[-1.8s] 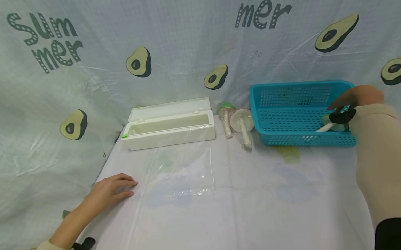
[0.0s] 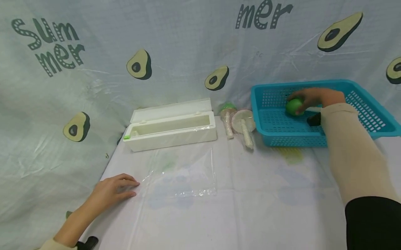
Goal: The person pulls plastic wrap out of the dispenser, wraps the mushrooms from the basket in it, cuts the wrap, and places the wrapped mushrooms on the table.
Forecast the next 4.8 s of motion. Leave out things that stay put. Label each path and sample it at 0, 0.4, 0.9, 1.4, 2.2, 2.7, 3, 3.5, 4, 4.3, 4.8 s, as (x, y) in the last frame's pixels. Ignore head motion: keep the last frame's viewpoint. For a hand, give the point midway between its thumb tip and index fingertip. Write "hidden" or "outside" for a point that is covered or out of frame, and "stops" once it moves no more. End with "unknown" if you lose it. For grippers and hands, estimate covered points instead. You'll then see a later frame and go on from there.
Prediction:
green-capped mushroom with white stem: (299, 108) (299, 107) (299, 97) (298, 97) (264, 110) (235, 129) (217, 139) (187, 154) (162, 158) (164, 163) (169, 164)
left hand: (135, 191) (135, 192) (134, 191) (134, 191) (134, 191) (135, 191) (134, 190) (134, 191) (135, 190) (135, 190) (130, 181)
right hand: (290, 107) (290, 106) (294, 100) (291, 100) (257, 113) (228, 131) (210, 142) (180, 157) (156, 161) (157, 165) (163, 164)

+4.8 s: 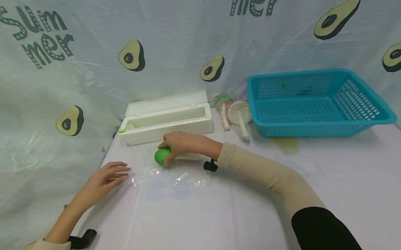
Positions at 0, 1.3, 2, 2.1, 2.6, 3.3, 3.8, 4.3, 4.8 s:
green-capped mushroom with white stem: (165, 157) (154, 161) (164, 160) (168, 160) (168, 160) (168, 160) (168, 160) (169, 158) (169, 153)
clear plastic wrap sheet: (174, 172) (170, 173) (177, 171) (177, 170) (180, 154) (177, 152) (175, 148) (173, 145) (172, 144)
left hand: (126, 175) (134, 185) (146, 151) (147, 150) (158, 147) (154, 149) (159, 150) (153, 156) (150, 174)
right hand: (159, 157) (150, 163) (161, 156) (169, 158) (214, 178) (199, 160) (187, 146) (188, 155) (187, 158)

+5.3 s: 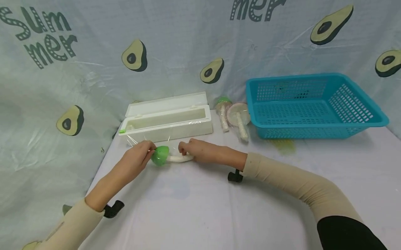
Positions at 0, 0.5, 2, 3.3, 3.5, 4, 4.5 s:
green-capped mushroom with white stem: (168, 157) (169, 156) (169, 157) (156, 127) stops
clear plastic wrap sheet: (172, 144) (174, 144) (174, 145) (167, 130) stops
left hand: (152, 151) (157, 148) (156, 155) (140, 132) (139, 130) (139, 127) (140, 126)
right hand: (185, 155) (185, 157) (185, 157) (173, 120) stops

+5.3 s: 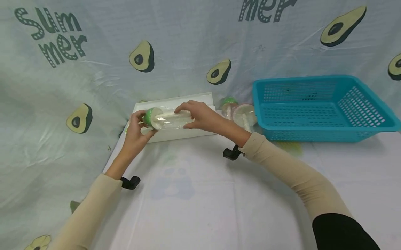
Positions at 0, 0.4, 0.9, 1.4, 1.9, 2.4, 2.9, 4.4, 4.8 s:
green-capped mushroom with white stem: (159, 118) (160, 106) (157, 89) (158, 108) (164, 138) (171, 141) (171, 142) (165, 134) (158, 113)
clear plastic wrap sheet: (170, 121) (168, 109) (167, 93) (168, 109) (174, 140) (177, 139) (178, 139) (174, 134) (168, 110)
left hand: (149, 121) (150, 110) (149, 93) (145, 111) (149, 139) (156, 143) (157, 138) (150, 134) (149, 114)
right hand: (177, 118) (177, 102) (175, 82) (176, 101) (184, 135) (188, 142) (188, 143) (186, 132) (177, 107)

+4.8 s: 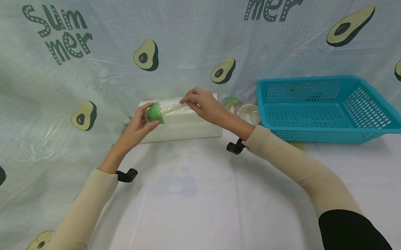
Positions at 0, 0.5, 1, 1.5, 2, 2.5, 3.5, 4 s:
green-capped mushroom with white stem: (162, 111) (159, 87) (157, 89) (167, 133) (178, 150) (178, 153) stops
clear plastic wrap sheet: (172, 109) (169, 91) (168, 92) (176, 131) (183, 145) (183, 147) (180, 145) (180, 145)
left hand: (153, 112) (152, 90) (149, 92) (156, 133) (164, 151) (165, 151) (136, 126) (135, 127)
right hand: (181, 106) (180, 83) (180, 89) (193, 134) (196, 156) (197, 160) stops

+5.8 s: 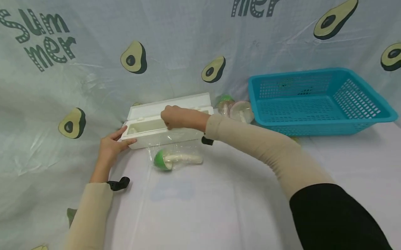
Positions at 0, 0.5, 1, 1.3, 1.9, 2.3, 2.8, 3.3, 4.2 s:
white plastic wrap dispenser box: (169, 124) (171, 124) (172, 124) (172, 124) (171, 124) (173, 123) stops
right hand: (165, 128) (155, 130) (186, 124) (185, 126) unknown

